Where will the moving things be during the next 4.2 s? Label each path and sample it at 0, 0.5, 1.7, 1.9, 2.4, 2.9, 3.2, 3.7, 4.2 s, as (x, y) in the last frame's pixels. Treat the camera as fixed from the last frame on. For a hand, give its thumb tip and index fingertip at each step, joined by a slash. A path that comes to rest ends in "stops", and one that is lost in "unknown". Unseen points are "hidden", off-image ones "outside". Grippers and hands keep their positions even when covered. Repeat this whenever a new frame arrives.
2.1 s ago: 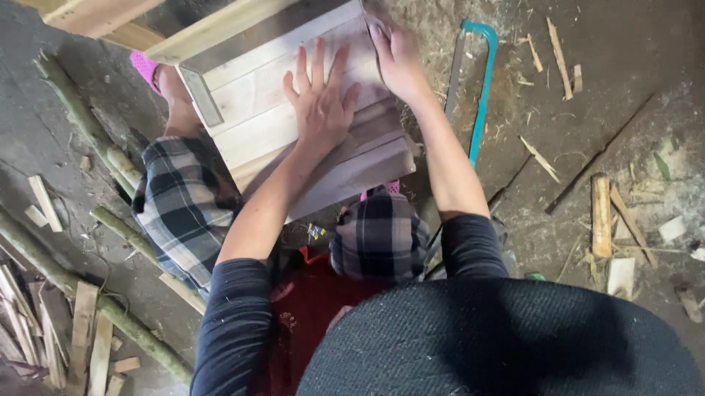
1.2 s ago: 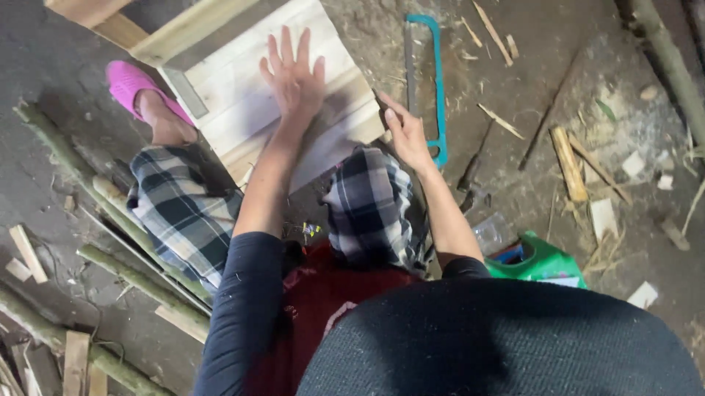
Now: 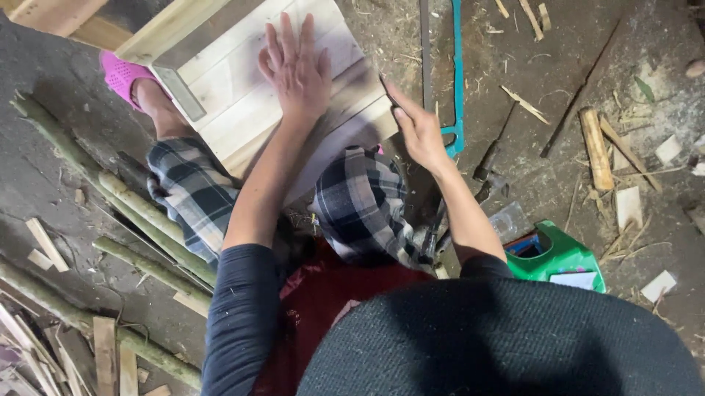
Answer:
small brown piece of sandpaper: (389, 91) (343, 8) (339, 5) (389, 101) outside (378, 89) (405, 72) outside (392, 122)
left hand: (325, 54)/(306, 17) (326, 47)/(302, 7) (327, 42)/(303, 4) (329, 44)/(306, 6) (326, 43)/(301, 4) (326, 43)/(301, 7) (325, 43)/(300, 4) (326, 43)/(300, 4) (326, 52)/(303, 15)
right hand: (397, 111)/(390, 87) (346, 24)/(336, 1) (344, 19)/outside (392, 113)/(387, 91) outside (380, 100)/(373, 78) (407, 80)/(404, 62) outside (398, 130)/(392, 107)

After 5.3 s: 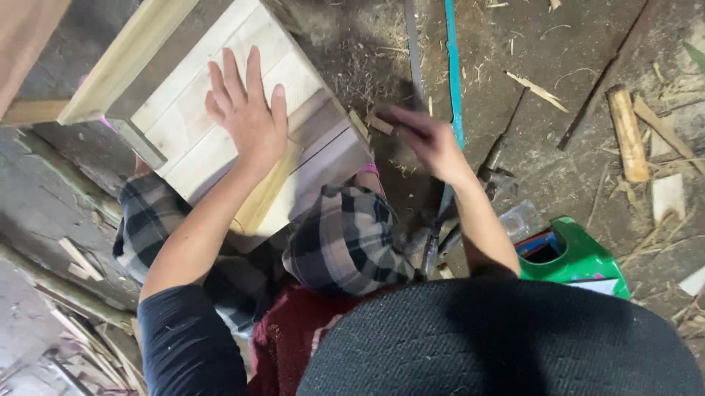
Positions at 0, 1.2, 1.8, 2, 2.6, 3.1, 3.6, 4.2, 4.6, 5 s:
small brown piece of sandpaper: (390, 119) (288, 15) (380, 131) (347, 52) (353, 99) (294, 11) (356, 114) outside (395, 155) (379, 121)
right hand: (400, 138)/(387, 107) (300, 18)/(282, 7) (387, 133)/(368, 121) (354, 66)/(340, 44) (349, 113)/(338, 89) (302, 25)/outside (360, 133)/(349, 102) outside (409, 160)/(385, 143) (382, 135)/(380, 113)

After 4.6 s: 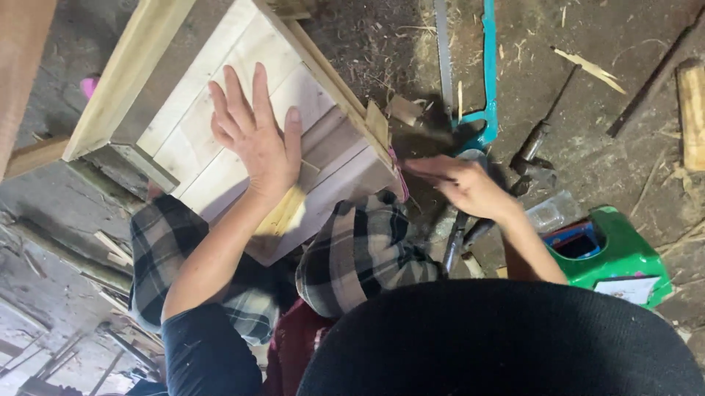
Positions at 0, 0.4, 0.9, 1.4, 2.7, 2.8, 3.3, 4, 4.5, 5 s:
small brown piece of sandpaper: (421, 174) (405, 132) (394, 145) (389, 125) (299, 31) (319, 54) outside outside outside (372, 111)
left hand: (295, 105)/(257, 69) (291, 104)/(251, 67) (291, 102)/(253, 63) (293, 102)/(257, 65) (284, 106)/(244, 70) (282, 105)/(240, 67) (278, 102)/(235, 64) (276, 102)/(232, 64) (279, 105)/(237, 67) (284, 103)/(243, 65)
right hand: (437, 178)/(408, 162) (409, 147)/(404, 125) (391, 152)/(384, 132) (393, 141)/(385, 123) (302, 44)/(285, 21) (321, 69)/(302, 46) (295, 10)/outside (268, 18)/outside (258, 15)/outside (373, 120)/(352, 101)

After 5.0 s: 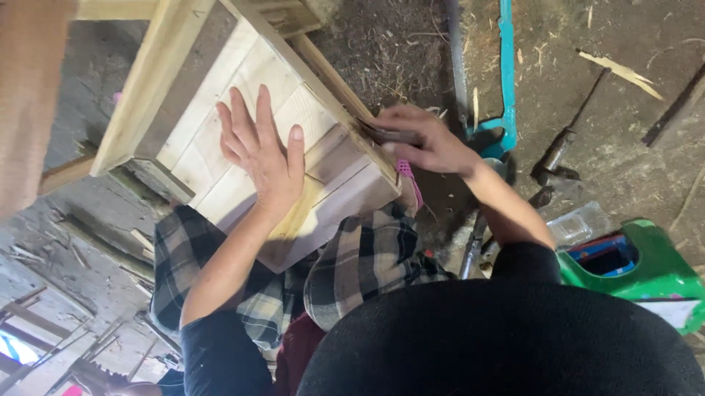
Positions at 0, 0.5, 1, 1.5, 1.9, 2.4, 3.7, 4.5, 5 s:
small brown piece of sandpaper: (388, 134) (292, 31) (438, 189) (525, 83) (373, 101) (282, 121) (276, 231) (195, 109) (315, 198)
short loose wooden slat: (293, 213) (284, 193) (275, 171) (264, 147) (243, 147) (209, 142) stops
left hand: (302, 123)/(266, 85) (304, 119)/(270, 83) (307, 117)/(271, 83) (294, 161)/(249, 128) (276, 156)/(231, 131) (228, 182)/(190, 169) (263, 233)/(292, 203) (203, 117)/(194, 101) (308, 201)/(309, 189)
right hand: (388, 142)/(368, 124) (301, 50)/(277, 24) (463, 190)/(431, 183) (517, 86)/(522, 96) (402, 143)/(359, 100) (313, 151)/(266, 121) (290, 259)/(284, 258) (270, 181)/(249, 167) (267, 189)/(251, 173)

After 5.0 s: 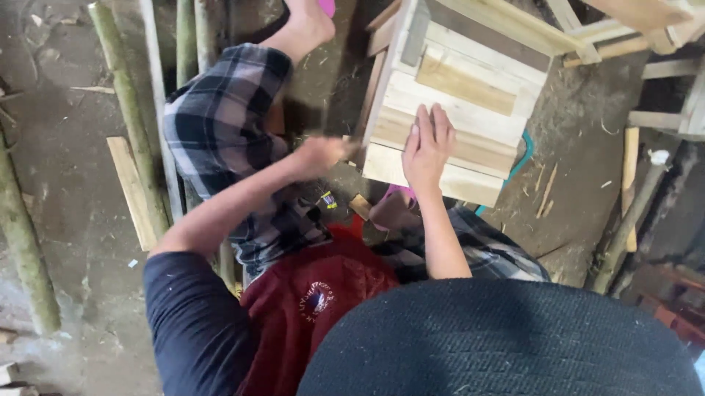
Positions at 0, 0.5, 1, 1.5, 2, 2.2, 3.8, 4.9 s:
small brown piece of sandpaper: (349, 146) (396, 13) (333, 142) (382, 88) hidden hidden (353, 61) (391, 11)
left hand: (341, 143)/(349, 136) (380, 42)/(396, 8) (322, 152)/(330, 142) (375, 108)/(382, 77) (366, 88)/(370, 49) (379, 90)/(384, 54) (338, 83)/(348, 53) (386, 25)/(394, 2)

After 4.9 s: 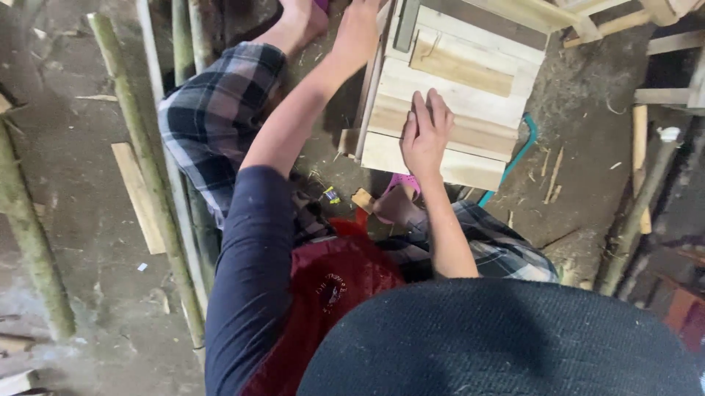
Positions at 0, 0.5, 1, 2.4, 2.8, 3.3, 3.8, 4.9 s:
small brown piece of sandpaper: (381, 9) (350, 164) hidden (338, 189) (438, 175) (480, 145) (471, 145) (464, 158)
left hand: (377, 23)/(384, 0) (331, 175)/(355, 151) (376, 24)/outside (325, 196)/(337, 183) (424, 186)/(421, 186) (397, 161)/(390, 130) (389, 155)/(386, 126) (385, 153)/(382, 128)
right hand: (411, 113)/(416, 93) (411, 113)/(413, 93) (405, 110)/(407, 91) (422, 132)/(418, 118) (428, 190)/(422, 189) (479, 165)/(490, 144) (460, 162)/(476, 137) (459, 159)/(458, 152)

